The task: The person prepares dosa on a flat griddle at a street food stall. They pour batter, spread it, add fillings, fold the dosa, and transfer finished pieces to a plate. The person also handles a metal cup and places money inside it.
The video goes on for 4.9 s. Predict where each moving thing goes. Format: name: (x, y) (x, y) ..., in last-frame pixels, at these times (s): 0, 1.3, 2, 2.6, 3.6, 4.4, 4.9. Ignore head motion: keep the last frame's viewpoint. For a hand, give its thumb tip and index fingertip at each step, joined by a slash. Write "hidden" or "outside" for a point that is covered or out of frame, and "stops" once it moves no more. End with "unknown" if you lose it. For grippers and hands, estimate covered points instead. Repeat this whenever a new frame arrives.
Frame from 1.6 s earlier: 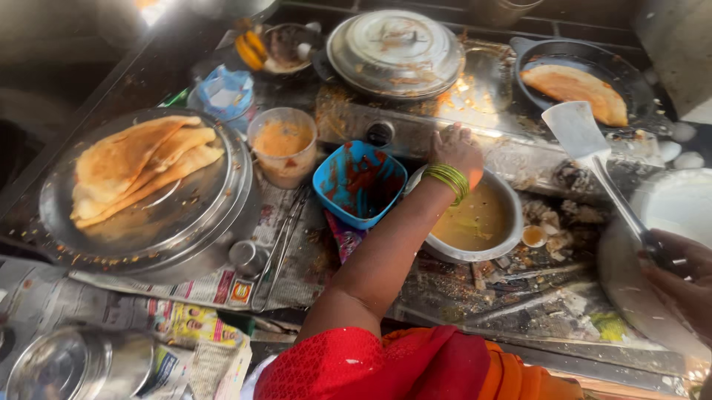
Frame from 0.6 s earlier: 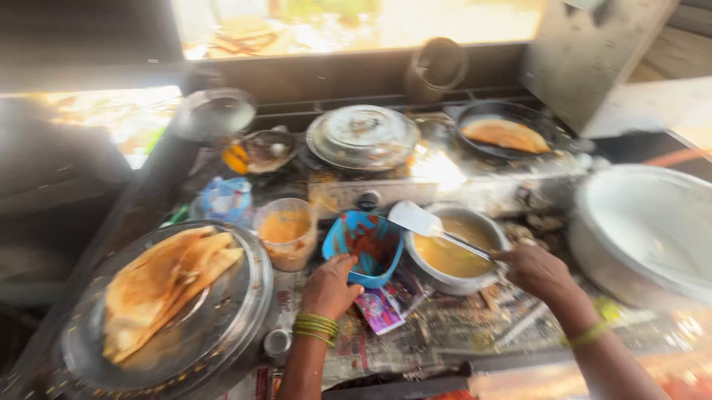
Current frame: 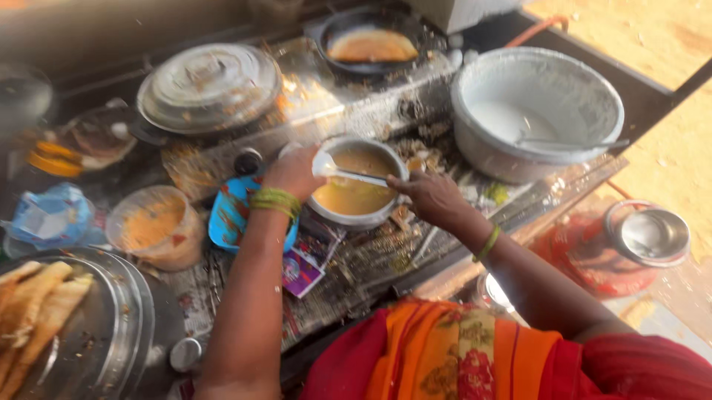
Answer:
steel spatula: (343, 173) (460, 27) (411, 41) (391, 48) (217, 237) (381, 174) (381, 174)
folded golden dosa: (372, 47) (372, 47) (369, 17) (359, 13) (52, 309) hidden hidden
left hand: (324, 181)/(315, 146) (317, 119)/(310, 103) (272, 150)/(279, 119) (113, 248)/(107, 225) outside (403, 96)/(392, 59) (370, 88)/(357, 42)
right hand: (404, 203)/(388, 180) (546, 30)/(510, 34) (457, 75)/(436, 70) (435, 99)/(432, 79) (334, 234)/(299, 209) (396, 159)/(394, 161) (509, 31)/(496, 20)

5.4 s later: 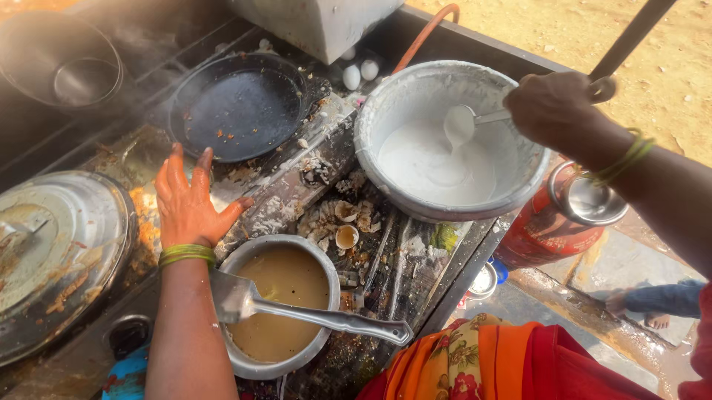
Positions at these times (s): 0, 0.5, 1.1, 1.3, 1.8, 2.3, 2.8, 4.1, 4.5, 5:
steel batter ladle: (487, 119) (452, 148) (279, 82) (276, 83) (294, 84) (294, 80) (301, 92) (306, 35) (492, 172) (492, 172)
domed steel lid with handle: (39, 258) (39, 258) (39, 258) (39, 258) (39, 258) (39, 258) (39, 258) (39, 258) (18, 263) (38, 290)
left hand: (249, 205)/(203, 151) (243, 195)/(192, 145) (236, 196)/(174, 158) (232, 195)/(170, 165) (227, 194)/(180, 171) (216, 195)/(136, 167) (216, 198)/(132, 167) (219, 199)/(158, 159) (8, 247)/outside outside
right hand: (524, 109)/(530, 116) (500, 159)/(486, 142) (315, 64)/(306, 70) (316, 89)/(307, 79) (317, 96)/(312, 85) (327, 95)/(321, 82) (339, 103)/(334, 91) (370, 30)/(361, 37) (522, 115)/(515, 102) (349, 320)/(326, 310)

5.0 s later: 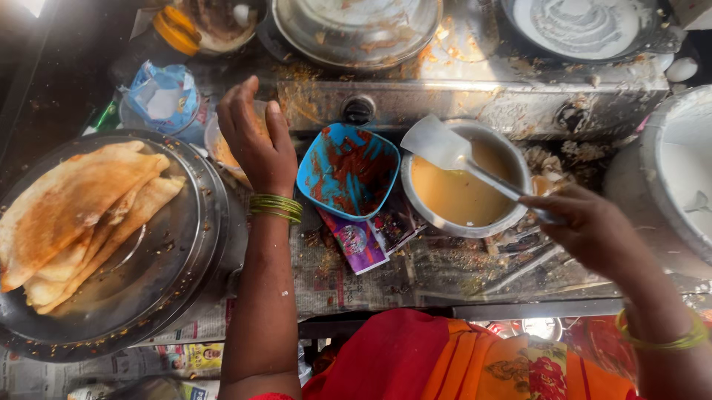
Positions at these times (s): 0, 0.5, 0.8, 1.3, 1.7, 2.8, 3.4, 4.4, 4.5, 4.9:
steel spatula: (481, 174) (379, 177) (367, 176) (395, 211) (650, 26) outside outside outside outside outside
domed steel lid with handle: (356, 20) (356, 20) (356, 20) (356, 20) (356, 20) (356, 20) (356, 20) (356, 8) (360, 7) (409, 8)
left hand: (275, 101)/(256, 78) (297, 181)/(294, 168) (297, 181)/(294, 168) (300, 188)/(292, 179) (376, 79)/(360, 47) (365, 2)/outside (381, 12)/outside outside outside outside
right hand: (525, 219)/(512, 200) (431, 176)/(415, 173) (426, 189)/(415, 187) (461, 277)/(454, 262) (690, 145)/(683, 114) outside outside outside outside outside

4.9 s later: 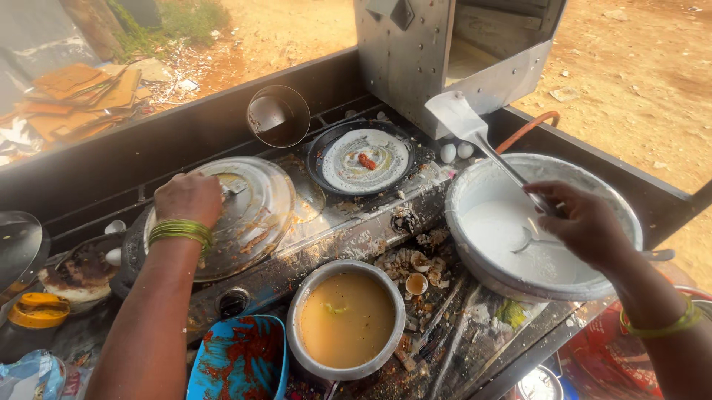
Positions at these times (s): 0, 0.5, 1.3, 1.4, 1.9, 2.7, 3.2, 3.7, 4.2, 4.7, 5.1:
steel spatula: (492, 153) (499, 153) (344, 314) (337, 309) (343, 308) (340, 304) (358, 304) stops
domed steel lid with handle: (220, 214) (363, 148) (361, 149) (361, 149) (361, 149) (361, 149) (361, 149) (361, 149) (361, 149) (354, 151) (355, 150)
large metal cup: (278, 117) (278, 117) (278, 117) (278, 117) (278, 117) (278, 117) (278, 117) (276, 115) (244, 121) stops
left hand: (209, 189)/(209, 192) (355, 130)/(353, 132) (200, 302)/(174, 279) (187, 327)/(160, 308) (223, 366)/(186, 339) (229, 362)/(196, 337) (277, 302)/(254, 275) (317, 278)/(288, 237) (309, 264)/(303, 258) (314, 263)/(307, 254) (322, 264)/(300, 250)
right hand: (540, 220)/(530, 189) (563, 222)/(551, 187) (421, 315)/(403, 311) (404, 316)/(389, 311) (350, 351)/(341, 334) (339, 354)/(337, 336) (346, 203)/(344, 184) (284, 132)/(303, 98) (262, 128)/(265, 89) (351, 135)/(343, 134) (353, 131)/(342, 130)

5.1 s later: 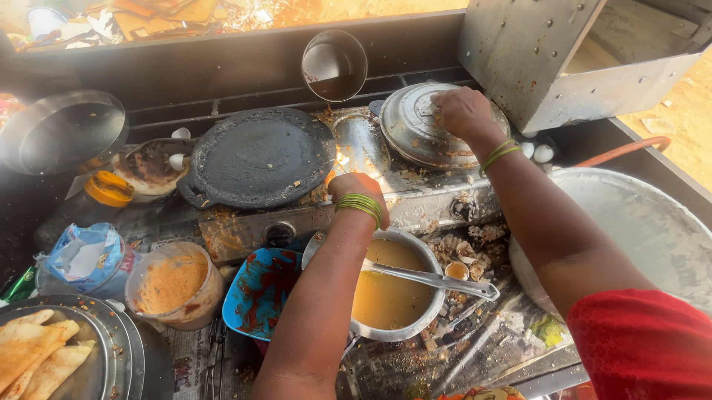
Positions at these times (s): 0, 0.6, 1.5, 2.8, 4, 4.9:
domed steel lid with handle: (442, 123) (453, 122) (461, 133) (437, 127) (437, 129) (444, 107)
left hand: (381, 224)/(361, 205) (391, 231)/(361, 207) (399, 233)/(376, 209) (375, 230)/(360, 206) (362, 212)/(352, 198) (376, 240)/(353, 201)
right hand: (445, 103)/(434, 99) (419, 116)/(442, 108) (422, 123)/(445, 115) (419, 120)/(438, 115) (421, 122)/(439, 103) (447, 93)/(436, 74)

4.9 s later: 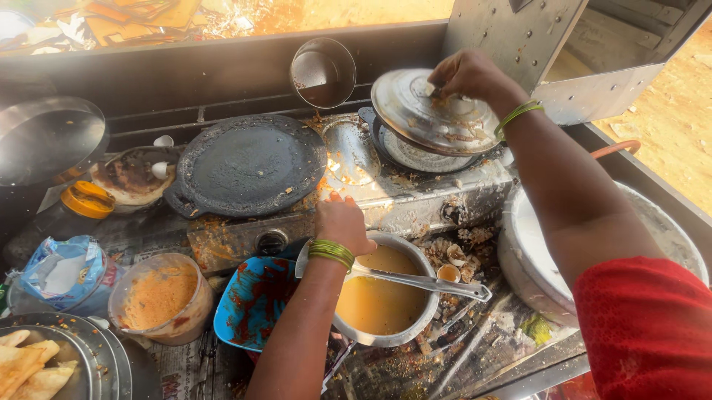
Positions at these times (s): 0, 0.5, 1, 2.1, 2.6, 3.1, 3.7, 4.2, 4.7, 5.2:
steel spatula: (387, 277) (387, 277) (387, 277) (502, 160) (539, 158) (525, 126) (499, 140) (472, 150) (439, 158) (506, 181)
domed steel lid with handle: (436, 109) (254, 137) (248, 154) stops
left hand: (371, 243)/(347, 204) (376, 237)/(348, 195) (359, 217)/(353, 212) (372, 232)/(354, 203) (388, 191)/(379, 152) (394, 215)/(391, 149) (405, 201)/(389, 138) (405, 193)/(386, 136) stops
right hand: (438, 95)/(427, 77) (251, 121)/(245, 121) (453, 268)/(439, 245) (561, 197)/(544, 174) (606, 187)/(590, 169) (586, 140)/(570, 123) (543, 173)/(523, 148) (487, 165)/(504, 171) (468, 198)/(456, 168) (552, 218)/(530, 201)

